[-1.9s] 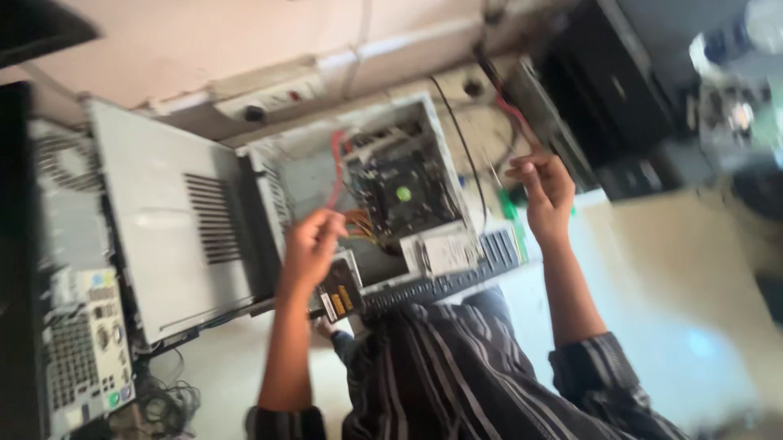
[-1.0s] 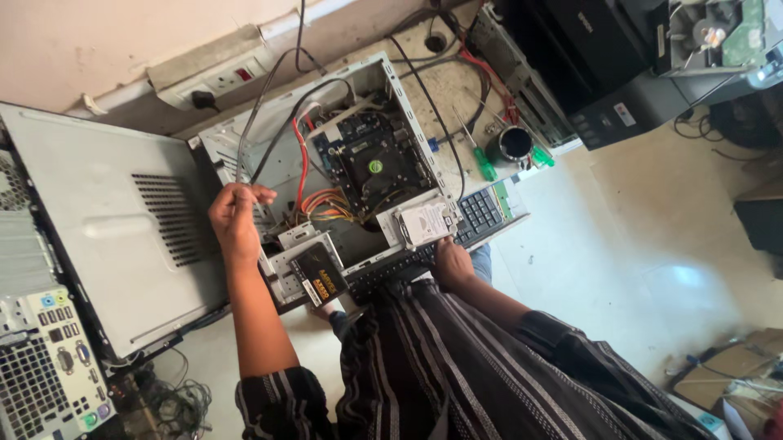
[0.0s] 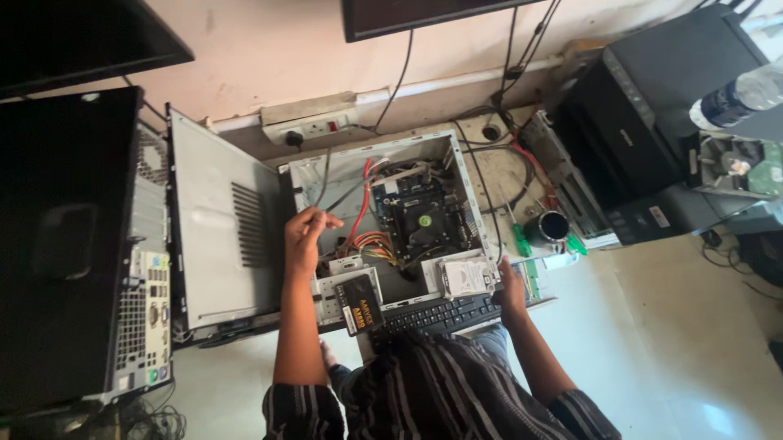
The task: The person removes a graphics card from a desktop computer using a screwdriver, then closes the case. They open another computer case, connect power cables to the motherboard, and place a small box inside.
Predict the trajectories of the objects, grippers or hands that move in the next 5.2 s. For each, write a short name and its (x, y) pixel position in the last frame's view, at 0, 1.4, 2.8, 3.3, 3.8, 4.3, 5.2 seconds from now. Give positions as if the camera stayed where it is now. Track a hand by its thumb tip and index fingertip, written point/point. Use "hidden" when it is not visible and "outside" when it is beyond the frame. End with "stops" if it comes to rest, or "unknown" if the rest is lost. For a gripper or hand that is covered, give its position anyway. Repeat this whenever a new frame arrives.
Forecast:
black SATA cable: (347, 193) (397, 191) (485, 212) (472, 219) (462, 219) (442, 211) hidden
gray SATA cable: (328, 165) (335, 178) (271, 120) (277, 119) (268, 128) (269, 119) (263, 123)
left hand: (323, 215)/(332, 225) (309, 216)/(316, 202) (299, 214)/(308, 200) (300, 212)/(308, 199) (296, 214)/(304, 197) (295, 212)/(304, 195) (290, 210)/(300, 193)
right hand: (503, 271)/(496, 270) (440, 207)/(437, 200) (429, 190)/(436, 185) (433, 185)/(430, 179) (429, 186)/(426, 187) (416, 187)/(405, 178) (389, 206)/(393, 206)

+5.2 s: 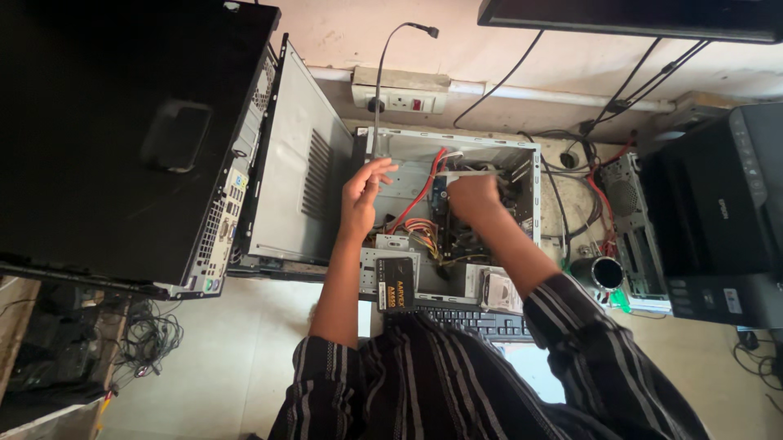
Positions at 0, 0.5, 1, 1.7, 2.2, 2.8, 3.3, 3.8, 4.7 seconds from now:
black SATA cable: hidden hidden hidden (498, 200) (471, 198) (445, 196) (443, 197) (441, 199) hidden
gray SATA cable: (378, 79) (360, 90) (347, 114) (440, 130) hidden hidden hidden hidden hidden
red SATA cable: (425, 189) (425, 189) (425, 189) (439, 169) (446, 194) hidden hidden hidden hidden
left hand: (377, 173)/(388, 160) (360, 175)/(384, 155) (387, 174)/(398, 157) (446, 169)/(442, 145) (444, 213)/(457, 197) (445, 235)/(448, 223) (446, 236)/(444, 225) (446, 236)/(447, 225) (447, 236)/(448, 220)
right hand: (459, 197)/(461, 199) (447, 216)/(441, 212) (471, 158)/(465, 151) (508, 175)/(505, 170) (483, 161)/(487, 155) (438, 167)/(443, 160) (436, 167)/(439, 162) stops

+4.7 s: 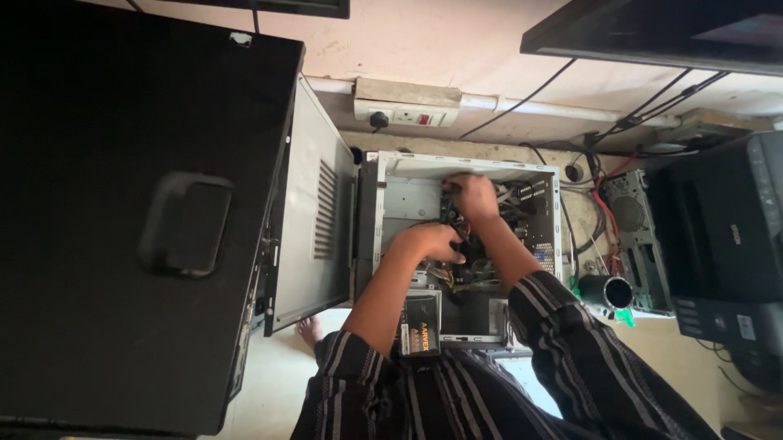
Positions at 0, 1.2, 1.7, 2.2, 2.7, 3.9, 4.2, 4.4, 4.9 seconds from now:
black SATA cable: hidden (512, 201) (491, 199) (491, 207) (495, 188) (502, 166) (501, 163) (501, 163) (477, 167)
right hand: (452, 187)/(446, 182) (470, 184)/(471, 177) (453, 189)/(451, 182) (453, 191)/(449, 183) (454, 197)/(447, 187) (453, 187)/(452, 184) (456, 189)/(453, 188) stops

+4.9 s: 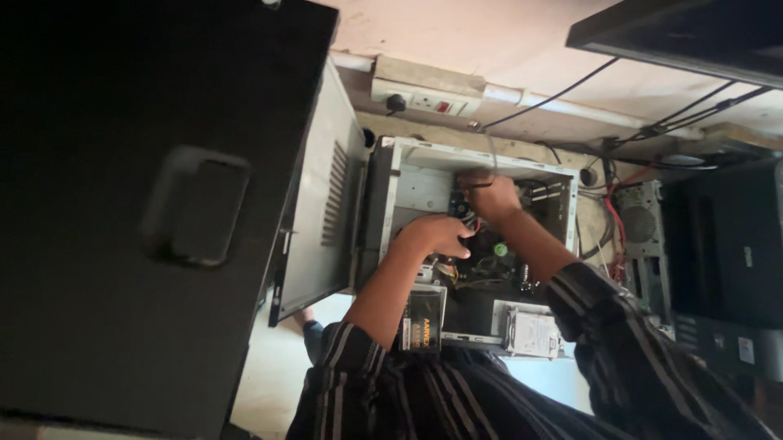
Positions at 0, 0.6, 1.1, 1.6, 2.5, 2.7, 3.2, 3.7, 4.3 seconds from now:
black SATA cable: (494, 167) (517, 162) (515, 157) (529, 174) (529, 174) (529, 174) hidden hidden hidden
gray SATA cable: hidden hidden hidden hidden (441, 185) (427, 207) (447, 198) (449, 201) (471, 186)
red SATA cable: (476, 227) (475, 226) (465, 224) (452, 222) (437, 227) stops
left hand: (465, 259)/(472, 237) (466, 260)/(473, 237) (471, 253)/(474, 231) (465, 176)/(479, 209) (370, 155)/(393, 156) (373, 155)/(391, 175) (394, 154)/(408, 180) (409, 155)/(426, 179) (419, 160)/(437, 167)
right hand: (468, 193)/(462, 183) (472, 192)/(462, 185) (470, 195)/(467, 189) (501, 220)/(502, 209) (485, 263)/(485, 259) (465, 208)/(464, 201) (468, 183)/(468, 178) (463, 182)/(465, 180) (472, 184)/(476, 184)

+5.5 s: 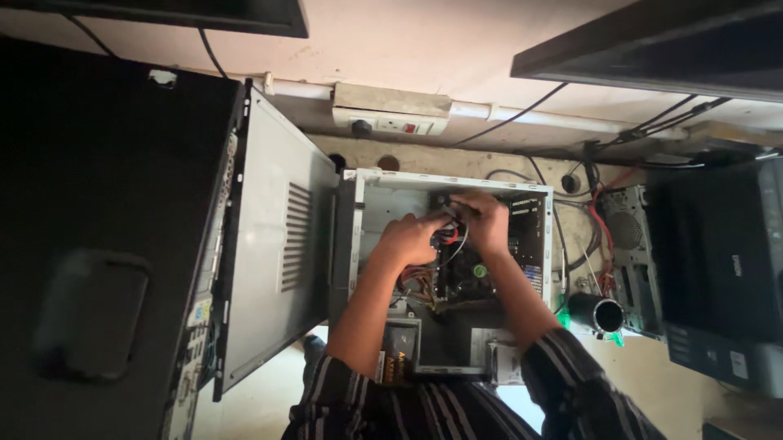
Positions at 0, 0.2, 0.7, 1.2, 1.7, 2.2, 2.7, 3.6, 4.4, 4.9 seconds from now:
black SATA cable: hidden hidden hidden hidden (477, 210) (489, 191) (499, 183) (488, 173) (489, 181) (492, 179)
right hand: (456, 206)/(458, 196) (445, 201)/(446, 192) (443, 202)/(442, 197) (442, 203)/(441, 197) (457, 204)/(450, 204) (460, 194)/(451, 213) (461, 223)/(459, 220) (439, 205)/(448, 207) (447, 210)/(441, 206) (447, 213)/(447, 207)

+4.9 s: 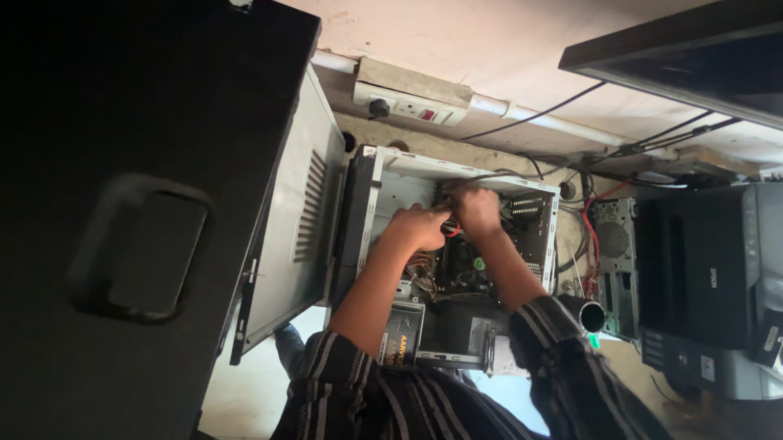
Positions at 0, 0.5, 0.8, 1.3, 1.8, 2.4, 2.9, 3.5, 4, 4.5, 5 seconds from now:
black SATA cable: (503, 174) (504, 174) (493, 169) (529, 185) stops
black SSD with orange lettering: (401, 339) (401, 339) (401, 339) (401, 339) (401, 339) (401, 339) (401, 339) (393, 345) (367, 210) (358, 210) (375, 224)
red SATA cable: (454, 232) (453, 228) (434, 231) stops
left hand: (435, 236)/(447, 211) (440, 230)/(446, 212) (433, 190)/(432, 190) (440, 170)/(440, 167) (423, 235)/(421, 226) (420, 248)/(418, 238) (359, 226)/(374, 216) (376, 246)/(388, 234) (378, 230)/(382, 215) (368, 236)/(366, 211) (390, 267)/(400, 240)
right hand: (455, 203)/(455, 197) (461, 206)/(465, 207) (460, 196)/(462, 195) outside outside outside outside/(512, 430) (402, 394)/(402, 368) (480, 246)/(477, 234) (535, 227)/(525, 217) (454, 285)/(451, 272)

